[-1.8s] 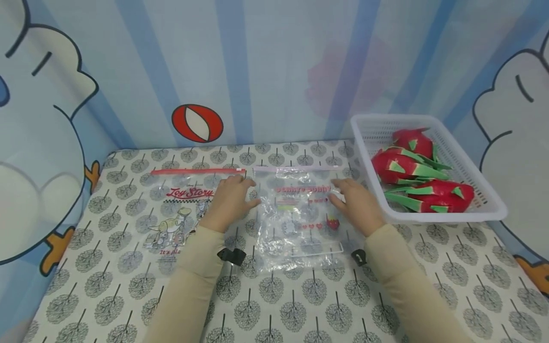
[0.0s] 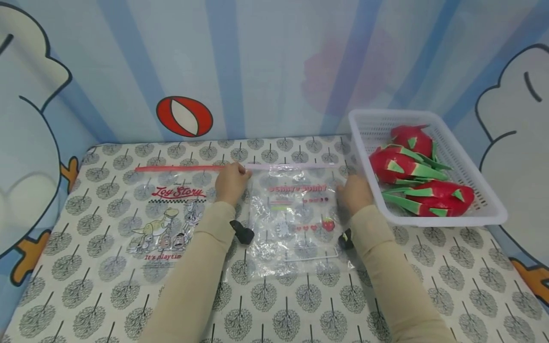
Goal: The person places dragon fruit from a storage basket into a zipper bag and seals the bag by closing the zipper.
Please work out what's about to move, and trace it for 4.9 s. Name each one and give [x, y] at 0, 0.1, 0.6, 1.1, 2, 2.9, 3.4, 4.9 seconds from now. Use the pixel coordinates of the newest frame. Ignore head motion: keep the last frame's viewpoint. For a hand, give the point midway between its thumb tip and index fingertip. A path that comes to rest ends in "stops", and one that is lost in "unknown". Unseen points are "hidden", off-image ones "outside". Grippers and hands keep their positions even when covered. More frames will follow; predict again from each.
clear zipper bag with pink zipper and strawberry print: [293, 218] [293, 218] [292, 218] [291, 219] [285, 218] [278, 221] [281, 228] [281, 241]
left hand: [250, 173] [250, 173] [248, 173] [248, 172] [238, 166] [226, 165] [228, 178] [244, 197]
right hand: [336, 188] [336, 189] [335, 189] [337, 190] [332, 181] [330, 188] [333, 196] [308, 183]

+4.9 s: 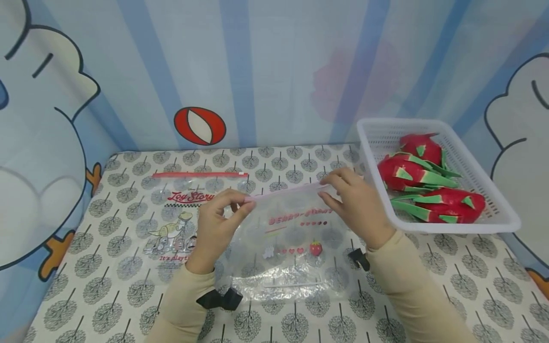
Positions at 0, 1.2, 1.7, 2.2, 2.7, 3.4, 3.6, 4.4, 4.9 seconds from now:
clear zipper bag with pink zipper and strawberry print: [290, 242] [292, 243] [292, 246] [300, 251] [287, 256] [290, 235] [290, 227] [295, 217] [296, 214]
left hand: [255, 200] [270, 197] [263, 196] [258, 203] [249, 197] [250, 207] [251, 208] [246, 217] [246, 217]
right hand: [317, 187] [320, 195] [323, 199] [330, 205] [338, 213] [344, 199] [347, 197] [352, 222] [352, 230]

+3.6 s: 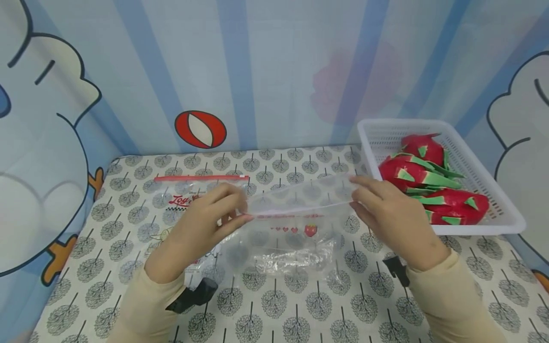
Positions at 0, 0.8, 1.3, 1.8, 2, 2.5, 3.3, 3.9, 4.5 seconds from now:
clear zipper bag with pink zipper and strawberry print: [290, 231] [295, 220] [296, 217] [296, 213] [297, 212] [302, 213] stops
left hand: [250, 211] [245, 221] [246, 221] [250, 221] [255, 220] [256, 224] [260, 217] [265, 206] [270, 212]
right hand: [347, 200] [353, 225] [352, 233] [343, 232] [346, 233] [345, 213] [350, 201] [341, 210] [341, 210]

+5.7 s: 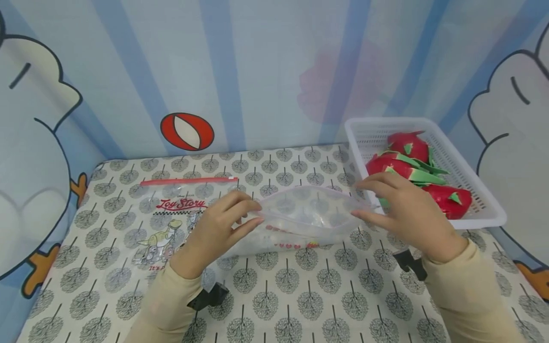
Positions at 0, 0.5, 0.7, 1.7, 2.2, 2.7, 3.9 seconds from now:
red dragon fruit with long green leaves: [447, 201] [447, 201] [447, 201] [447, 201] [438, 200] [434, 199] [438, 186]
right hand: [348, 199] [378, 184] [388, 180] [409, 181] [417, 195] [416, 197] [424, 185]

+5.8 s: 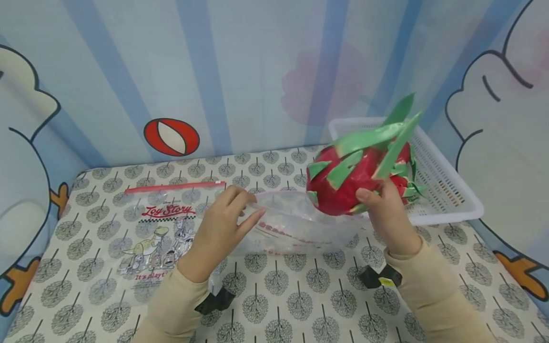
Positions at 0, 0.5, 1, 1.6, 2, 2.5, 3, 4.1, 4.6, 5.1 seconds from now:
clear zipper bag with pink zipper and strawberry print: [293, 225] [289, 226] [286, 232] [281, 230] [280, 226] [280, 224] [280, 223] [278, 227] stops
red dragon fruit with long green leaves: hidden [332, 186] [315, 196] [306, 203] [303, 209] [300, 215] [297, 216] [288, 221] [285, 222] [282, 224]
left hand: [261, 204] [260, 204] [264, 205] [265, 208] [263, 208] [263, 211] [264, 213] [264, 217] [264, 214] [259, 212]

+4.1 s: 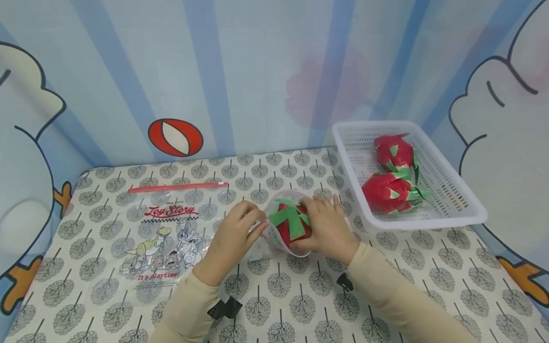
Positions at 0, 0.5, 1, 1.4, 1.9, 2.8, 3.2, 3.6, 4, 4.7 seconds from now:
clear zipper bag with pink zipper and strawberry print: [281, 229] [282, 228] [278, 229] [279, 229] [279, 227] [277, 226] [276, 222] [277, 219] [278, 214] [280, 207]
left hand: [267, 219] [267, 216] [262, 214] [262, 213] [262, 214] [257, 211] [251, 208] [246, 203] [242, 200] [239, 194]
right hand: [294, 217] [289, 216] [288, 214] [297, 214] [307, 207] [313, 207] [316, 203] [323, 197] [326, 191] [331, 178]

